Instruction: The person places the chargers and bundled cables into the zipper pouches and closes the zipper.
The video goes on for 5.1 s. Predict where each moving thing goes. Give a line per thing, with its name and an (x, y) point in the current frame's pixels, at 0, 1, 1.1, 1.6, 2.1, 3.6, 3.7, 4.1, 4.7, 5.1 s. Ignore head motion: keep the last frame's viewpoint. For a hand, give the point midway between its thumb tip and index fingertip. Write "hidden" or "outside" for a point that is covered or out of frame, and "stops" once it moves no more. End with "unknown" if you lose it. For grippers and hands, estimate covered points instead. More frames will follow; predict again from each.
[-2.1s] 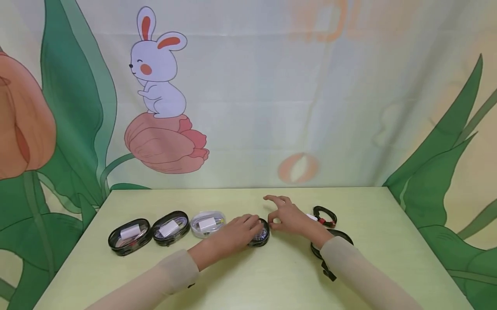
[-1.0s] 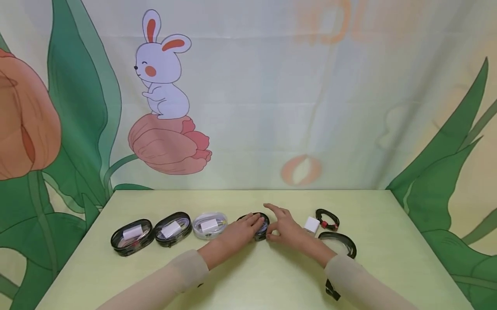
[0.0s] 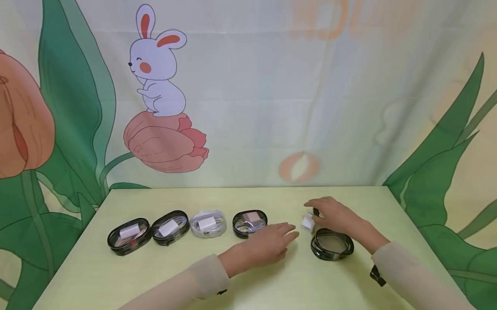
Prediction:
black-rimmed clear zipper pouch: (332, 245) (319, 247) (319, 247) (319, 247) (309, 241) (310, 241) (311, 241) (311, 241) (306, 237) (307, 237)
left hand: (282, 231) (299, 235) (301, 234) (312, 234) (301, 231) (300, 226) (301, 225) (301, 225) (298, 223) (298, 222)
right hand: (297, 205) (312, 206) (313, 206) (309, 208) (309, 209) (310, 208) (310, 212) (310, 212) (311, 211) (307, 213)

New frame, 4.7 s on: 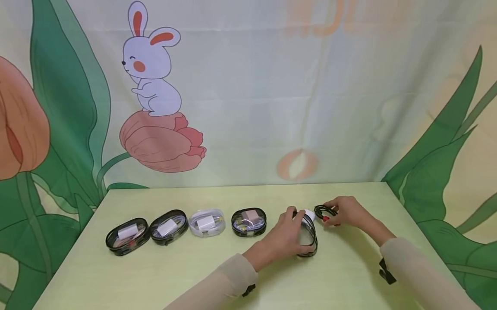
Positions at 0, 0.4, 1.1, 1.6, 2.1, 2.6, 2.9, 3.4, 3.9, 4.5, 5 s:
coiled black cable with red plugs: (326, 214) (322, 215) (308, 234) (303, 237) stops
white USB charger: (309, 215) (309, 215) (309, 215) (309, 215) (309, 215) (309, 216) (310, 217) (310, 216) (309, 212) (309, 218) (301, 229)
right hand: (310, 209) (306, 211) (298, 228) (291, 223) (298, 207) (293, 212) (292, 213) (294, 213) (296, 208) (295, 213) (292, 221)

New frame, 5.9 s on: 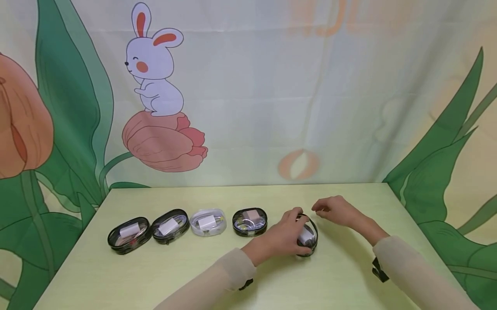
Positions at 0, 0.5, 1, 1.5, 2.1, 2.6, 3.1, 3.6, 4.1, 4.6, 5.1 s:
black-rimmed clear zipper pouch: (305, 235) (306, 237) (301, 231) (302, 231) (301, 232) (301, 233) (301, 230) (299, 230) (298, 227) stops
left hand: (298, 225) (296, 233) (287, 230) (286, 229) (288, 228) (288, 228) (290, 225) (290, 223) stops
right hand: (302, 205) (300, 208) (301, 209) (298, 215) (300, 217) (304, 218) (305, 219) (306, 225) (304, 222) (302, 215) (301, 223)

